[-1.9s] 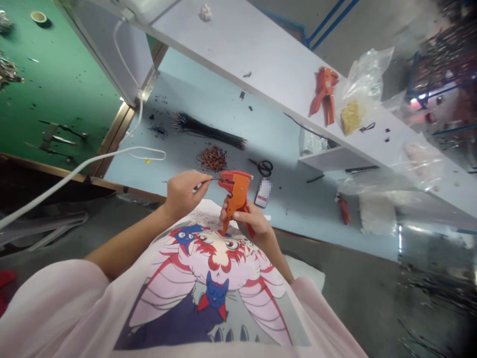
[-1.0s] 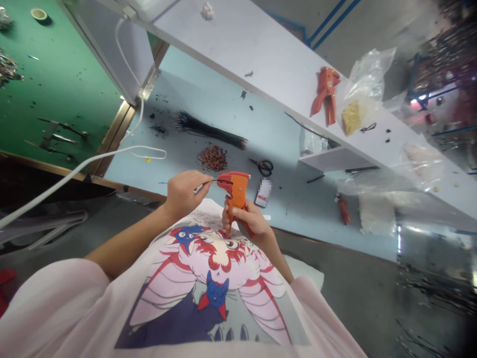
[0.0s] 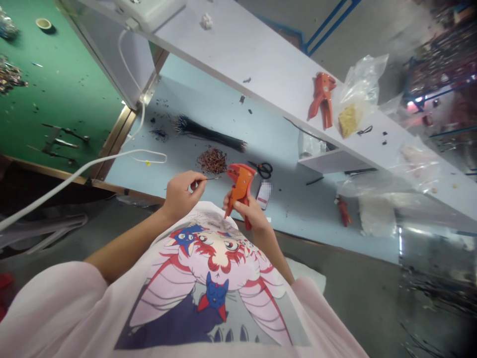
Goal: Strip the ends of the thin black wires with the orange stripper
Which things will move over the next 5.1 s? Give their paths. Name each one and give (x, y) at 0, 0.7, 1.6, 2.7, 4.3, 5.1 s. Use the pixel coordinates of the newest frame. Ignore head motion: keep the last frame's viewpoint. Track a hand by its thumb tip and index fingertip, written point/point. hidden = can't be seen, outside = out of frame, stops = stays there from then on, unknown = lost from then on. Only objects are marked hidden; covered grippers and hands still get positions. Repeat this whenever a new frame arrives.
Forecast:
orange wire stripper: (241, 187) (226, 198) (220, 195) (220, 195) (226, 198) (226, 191)
thin black wire: (195, 183) (181, 179) (185, 192) (191, 185) stops
left hand: (204, 182)/(206, 182) (203, 182)/(203, 185) (206, 187)/(206, 189) (201, 182)/(198, 184) stops
right hand: (232, 202)/(229, 196) (228, 205)/(230, 199) (218, 189)/(214, 189) (217, 178)/(212, 174) (226, 198)/(230, 190) unknown

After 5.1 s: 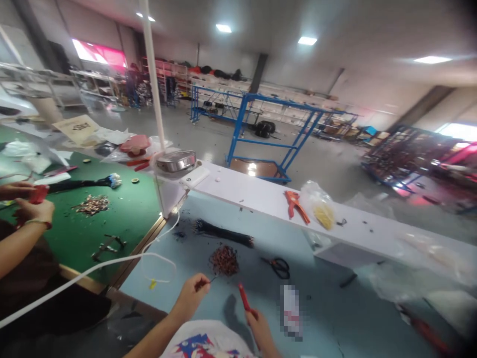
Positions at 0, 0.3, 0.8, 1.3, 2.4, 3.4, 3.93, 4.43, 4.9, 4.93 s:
orange wire stripper: (242, 299) (241, 293) (236, 290) (239, 297) (241, 296) (239, 292) (239, 293) (238, 281) (259, 310) (260, 310)
thin black wire: (204, 284) (205, 281) (203, 271) (206, 281) (217, 293) (216, 293) (216, 295) (210, 289) (187, 298) (189, 296)
left hand: (212, 285)/(209, 287) (213, 281)/(212, 283) (210, 273)/(208, 273) (214, 280)/(217, 278) (226, 292)/(230, 292) (226, 293)/(231, 295) (225, 295)/(231, 296) (217, 286)/(220, 284) (208, 297)/(209, 300) (210, 293)/(211, 296)

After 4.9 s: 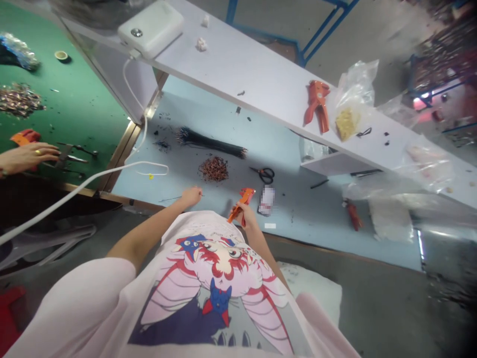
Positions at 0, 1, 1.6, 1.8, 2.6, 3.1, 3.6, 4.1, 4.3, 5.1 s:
orange wire stripper: (243, 204) (254, 196) (267, 193) (246, 196) (236, 211) (237, 212) (238, 210) (237, 209) (236, 209) (232, 209)
thin black wire: (181, 197) (204, 203) (213, 205) (216, 206) (192, 195) stops
left hand: (200, 194)/(202, 196) (214, 205)/(215, 207) (191, 205)/(192, 203) (213, 218)/(218, 205) (207, 196)/(210, 194) (210, 197)/(212, 198) stops
right hand: (236, 202)/(238, 205) (232, 203)/(234, 203) (246, 201)/(249, 202) (229, 205)/(232, 206) (230, 229)/(225, 221) (230, 233)/(225, 224) (228, 229)/(225, 226) (228, 228)/(225, 225) (227, 227)/(224, 226) (222, 222)/(228, 228)

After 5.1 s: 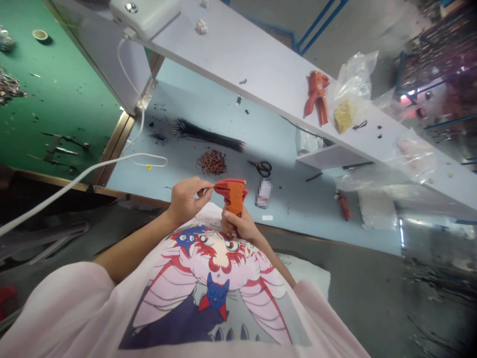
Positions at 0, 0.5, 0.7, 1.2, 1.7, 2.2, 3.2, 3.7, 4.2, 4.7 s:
orange wire stripper: (234, 200) (251, 185) (253, 182) (251, 181) (250, 178) (250, 178) (240, 197) stops
thin black wire: (194, 189) (199, 190) (201, 191) (206, 195) (207, 196) (206, 193) (201, 184) stops
left hand: (212, 189)/(214, 190) (212, 190)/(213, 192) (216, 193)/(217, 195) (218, 196)/(221, 198) (219, 197)/(218, 201) (218, 195)/(218, 198) (211, 186)/(212, 184) (215, 187)/(217, 188) stops
right hand: (225, 212)/(230, 219) (234, 201)/(235, 194) (228, 197)/(231, 194) (225, 195)/(228, 195) (226, 193)/(230, 188) (224, 193)/(229, 189) (237, 217)/(229, 210) (235, 219)/(229, 213) (232, 218)/(228, 214) (230, 215)/(229, 217)

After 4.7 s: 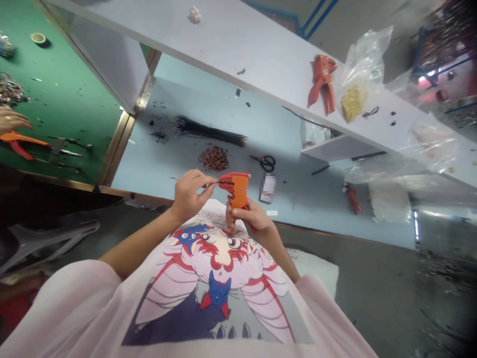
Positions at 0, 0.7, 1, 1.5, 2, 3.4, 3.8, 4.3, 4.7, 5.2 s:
orange wire stripper: (239, 194) (237, 192) (238, 187) (251, 174) (267, 168) (223, 198) stops
thin black wire: (203, 184) (199, 184) (200, 182) (196, 188) (163, 176) (195, 175) (206, 182) (218, 184) (216, 187) (223, 184)
left hand: (215, 184)/(217, 184) (214, 183)/(216, 185) (211, 180)/(212, 181) (216, 190)/(219, 189) (176, 175)/(177, 174) (203, 176)/(203, 178) (211, 184)/(212, 185) (217, 187)/(218, 190) (217, 190)/(218, 191) (213, 192)/(215, 191)
right hand: (231, 212)/(230, 214) (228, 206)/(235, 213) (234, 202)/(229, 198) (229, 189)/(232, 187) (250, 181)/(251, 179) (217, 186)/(219, 179) (220, 182)/(219, 183) (234, 176)/(231, 180) (239, 175)/(236, 179) (247, 175)/(245, 175)

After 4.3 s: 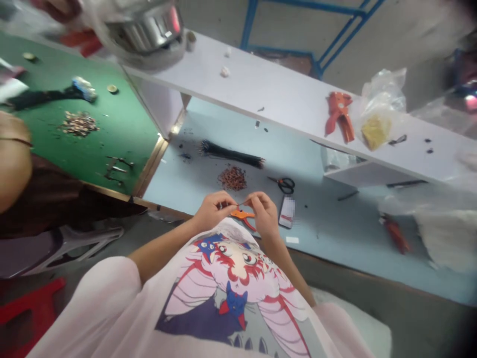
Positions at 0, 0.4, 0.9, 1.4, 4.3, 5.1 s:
orange wire stripper: (243, 216) (243, 216) (243, 216) (243, 216) (240, 211) (235, 209)
thin black wire: (237, 204) (235, 206) (241, 204) (244, 202) (208, 201) (209, 196)
left hand: (236, 207)/(237, 209) (236, 209)/(236, 210) (231, 211)/(233, 210) (224, 212)/(226, 210) (213, 202)/(210, 201) (213, 197)/(215, 195)
right hand: (252, 197)/(249, 201) (257, 197)/(254, 200) (265, 197)/(263, 197) (268, 192)/(265, 193) (240, 218)/(236, 212) (235, 220)/(226, 217)

